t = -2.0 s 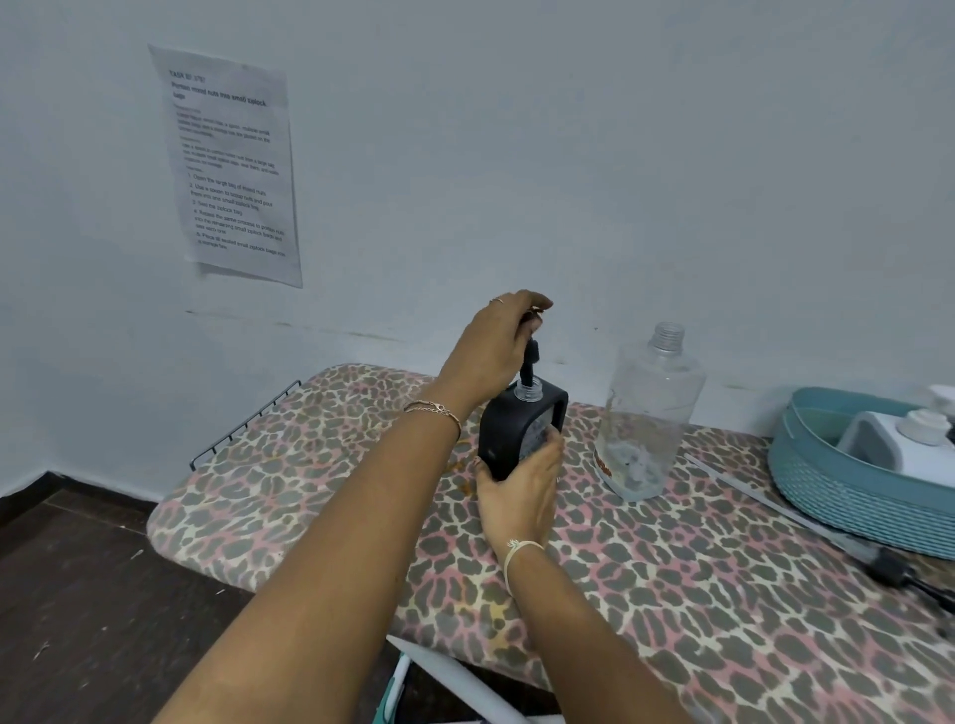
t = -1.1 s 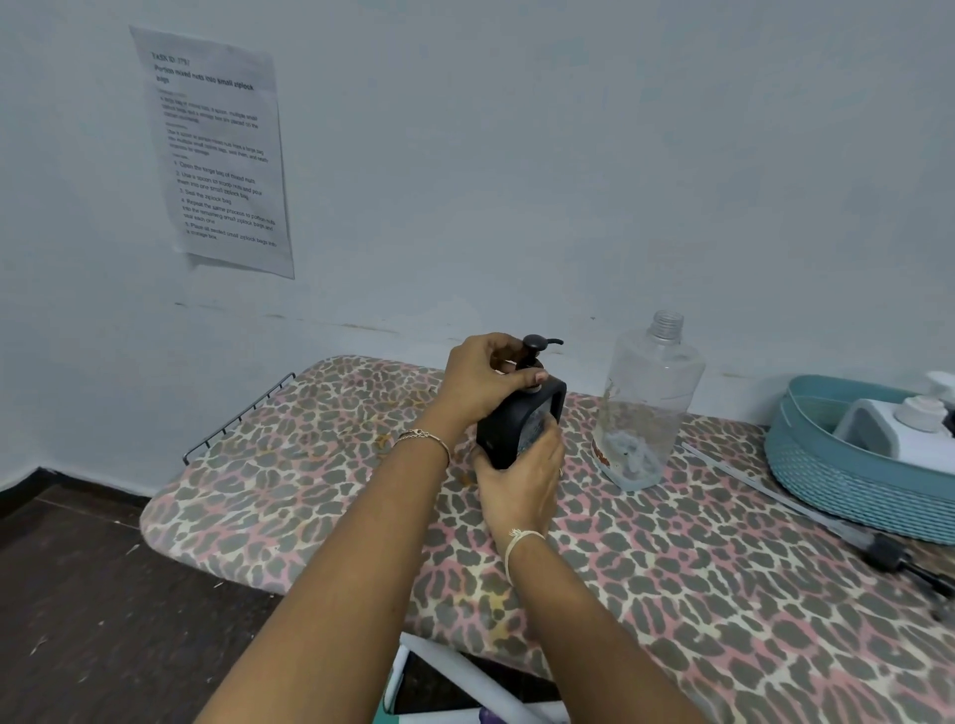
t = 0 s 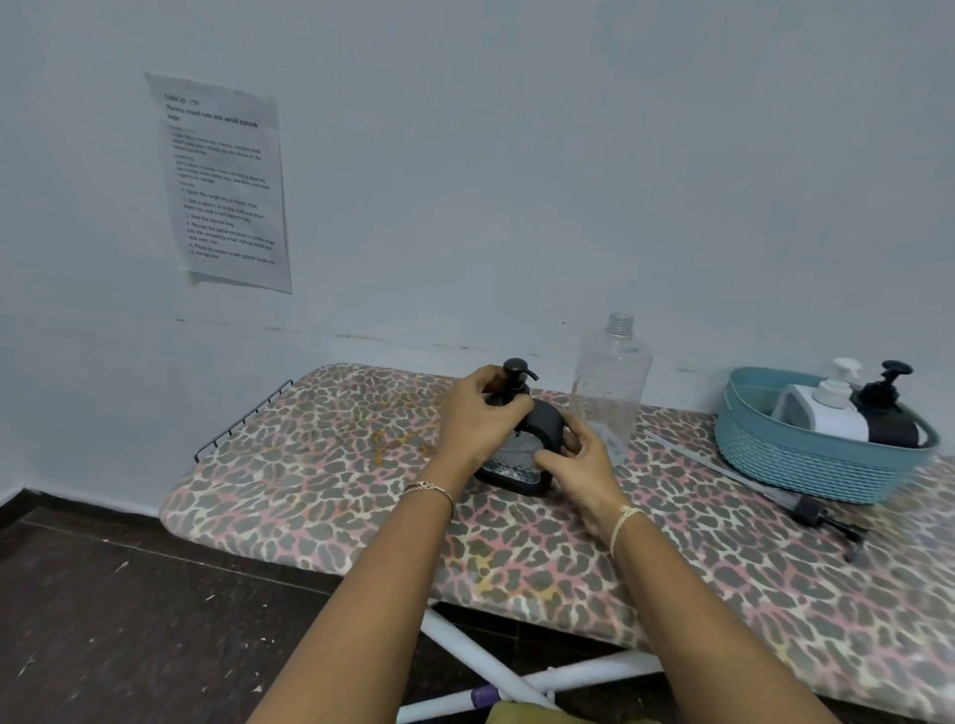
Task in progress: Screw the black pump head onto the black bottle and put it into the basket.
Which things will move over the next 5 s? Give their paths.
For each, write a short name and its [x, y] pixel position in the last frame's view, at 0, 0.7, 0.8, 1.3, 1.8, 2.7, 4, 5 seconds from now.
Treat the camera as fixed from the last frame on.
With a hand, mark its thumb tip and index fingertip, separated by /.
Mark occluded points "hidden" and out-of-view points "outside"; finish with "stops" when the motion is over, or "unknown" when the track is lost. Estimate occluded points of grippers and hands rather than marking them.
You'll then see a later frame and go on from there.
left hand: [527, 397]/[524, 384] [537, 396]/[530, 387] [538, 396]/[532, 389] [538, 397]/[533, 387] [550, 393]/[525, 385] [548, 399]/[518, 396] [541, 408]/[528, 396] [544, 409]/[528, 405]
right hand: [530, 460]/[547, 412] [544, 454]/[556, 427] [544, 457]/[559, 425] [546, 466]/[561, 439] [545, 466]/[559, 441] [546, 467]/[554, 443] [553, 465]/[552, 455] [561, 465]/[556, 449]

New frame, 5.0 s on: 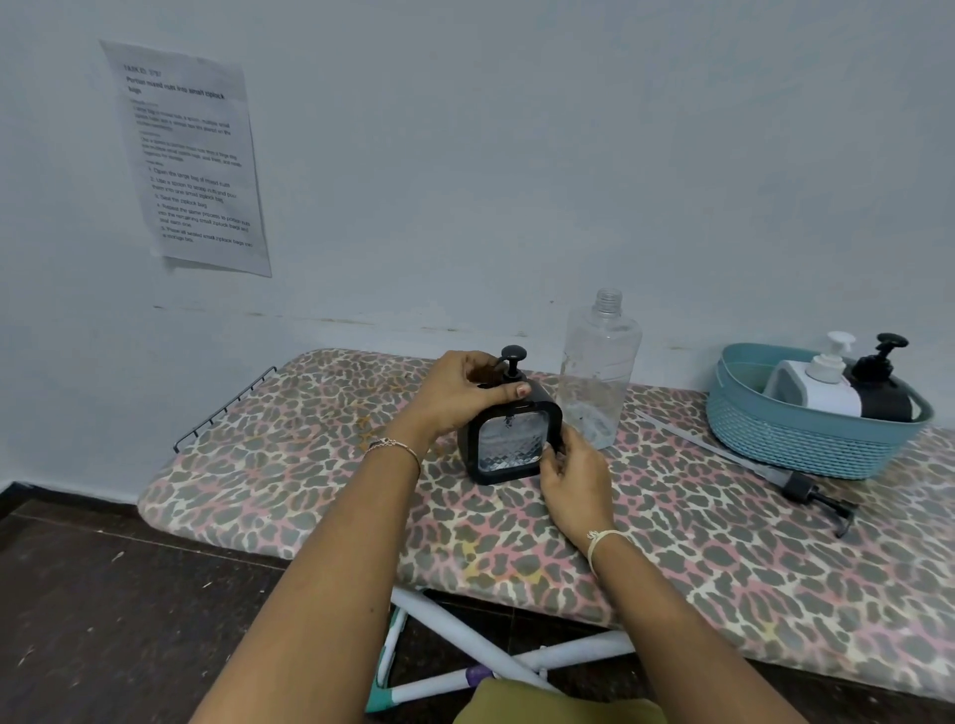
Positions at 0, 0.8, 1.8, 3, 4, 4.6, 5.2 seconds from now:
black square dispenser bottle: [510, 433] [526, 436] [544, 432] [814, 337] [789, 368] [779, 387] [768, 381]
small black pump head: [512, 363] [530, 367] [531, 367] [812, 250] [797, 306] [782, 338] [782, 340]
left hand: [530, 390]/[514, 386] [550, 376]/[517, 393] [552, 380]/[519, 387] [847, 268]/[792, 270] [816, 322]/[779, 322] [799, 357]/[763, 353] [710, 443]/[701, 425]
right hand: [549, 447]/[544, 431] [492, 465]/[534, 396] [513, 456]/[540, 428] [770, 347]/[813, 334] [768, 374]/[809, 371] [765, 388]/[792, 384] [797, 470]/[827, 482]

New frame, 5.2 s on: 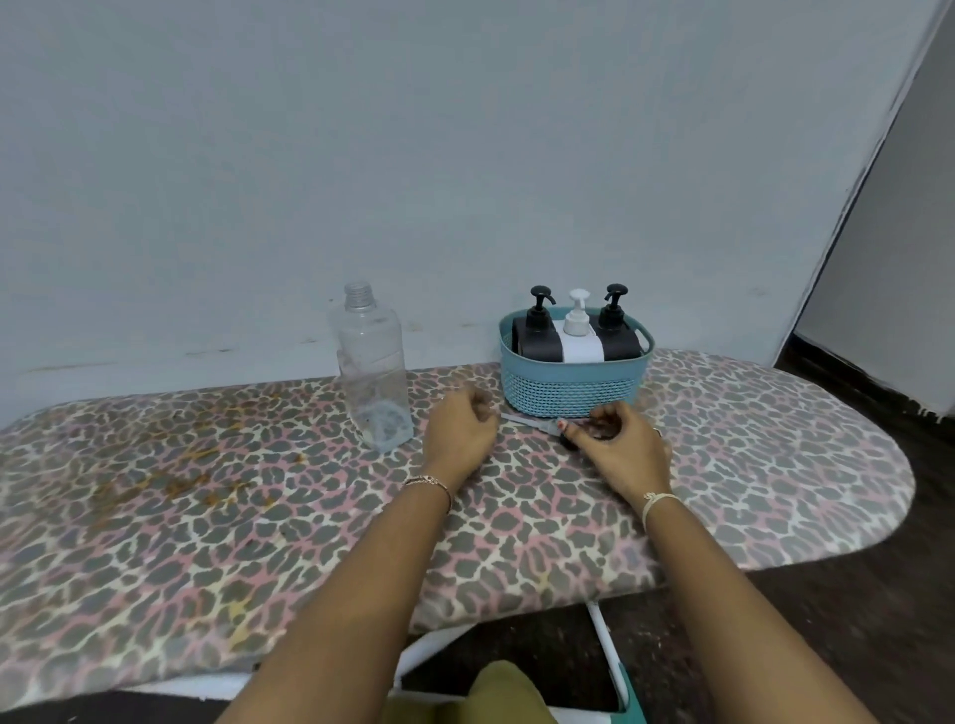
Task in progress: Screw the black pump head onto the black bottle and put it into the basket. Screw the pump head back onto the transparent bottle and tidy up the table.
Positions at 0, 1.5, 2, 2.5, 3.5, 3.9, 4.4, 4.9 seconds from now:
black pump head with long tube: [583, 433] [525, 72] [431, 86] [347, 217] [352, 263] stops
left hand: [495, 412]/[488, 397] [396, 331]/[304, 286] [396, 336]/[336, 296] [394, 339]/[337, 298] [388, 326]/[352, 298] [388, 328]/[358, 297] [389, 326]/[355, 304] [389, 320]/[358, 306]
right hand: [560, 421]/[589, 423] [501, 85]/[519, 99] [410, 104]/[431, 110] [343, 238]/[352, 225] [342, 295]/[352, 278] [336, 294]/[353, 261] [345, 293]/[377, 277] [347, 285]/[374, 263]

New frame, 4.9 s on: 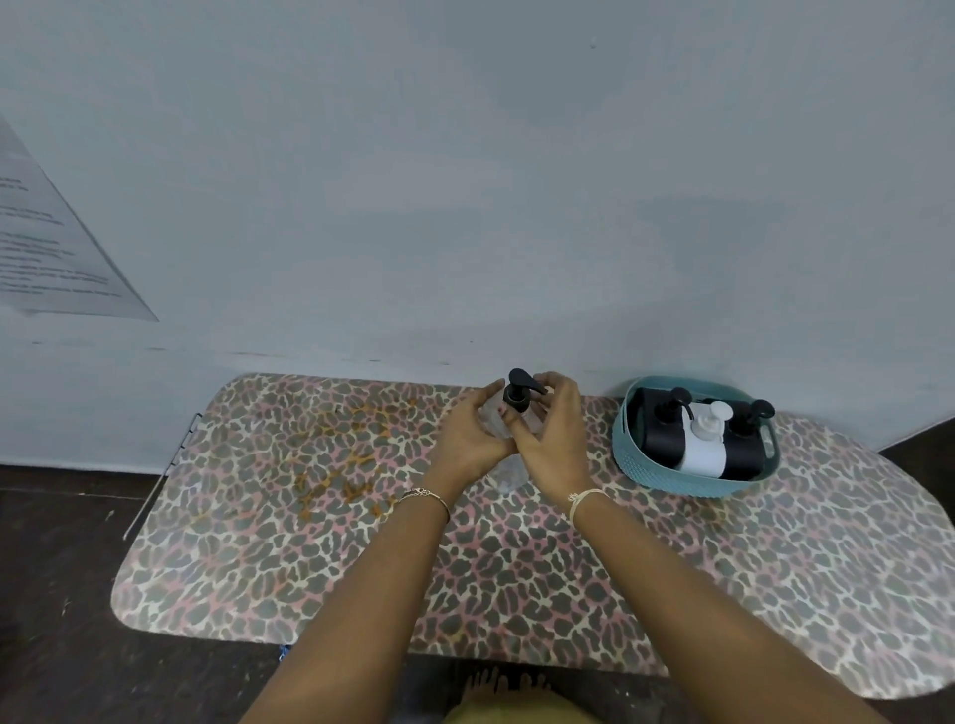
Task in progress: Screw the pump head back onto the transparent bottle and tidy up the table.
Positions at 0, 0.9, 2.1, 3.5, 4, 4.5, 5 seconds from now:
transparent plastic bottle: [509, 440] [508, 442] [512, 437] [513, 436] [537, 439] [696, 511] [873, 481]
black pump head with long tube: [518, 390] [516, 391] [521, 390] [521, 393] [543, 398] [742, 485] [942, 454]
left hand: [537, 438]/[503, 386] [542, 444]/[503, 389] [546, 439]/[505, 384] [521, 428]/[504, 390] [549, 449]/[525, 384] [678, 534]/[662, 452] [649, 435]/[612, 416]
right hand: [505, 404]/[530, 378] [497, 412]/[524, 389] [510, 411]/[523, 387] [521, 407]/[526, 393] [512, 433]/[555, 394] [681, 499]/[720, 479] [861, 464]/[919, 460]

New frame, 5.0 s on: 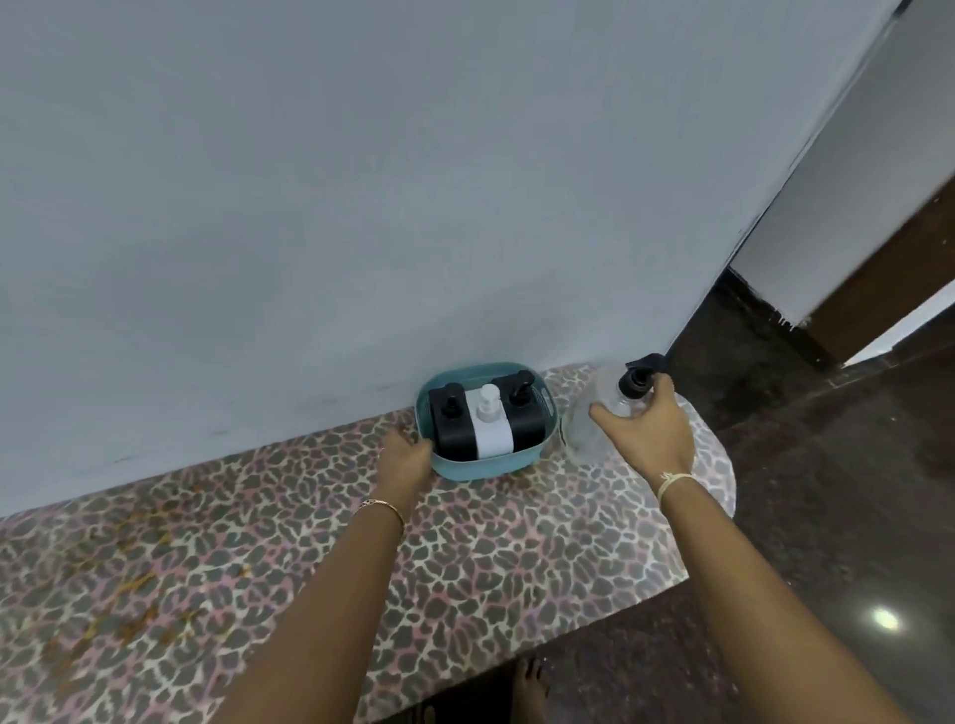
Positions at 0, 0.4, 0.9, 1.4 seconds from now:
transparent plastic bottle: [606, 415] [596, 383] [593, 378] [587, 381]
black pump head with long tube: [640, 376] [618, 347] [606, 338] [598, 332]
left hand: [439, 437]/[408, 428] [437, 443]/[426, 423] [436, 447]/[428, 431] [436, 445]/[437, 435]
right hand: [592, 405]/[631, 385] [583, 374]/[613, 354] [577, 371]/[607, 346] [570, 372]/[619, 340]

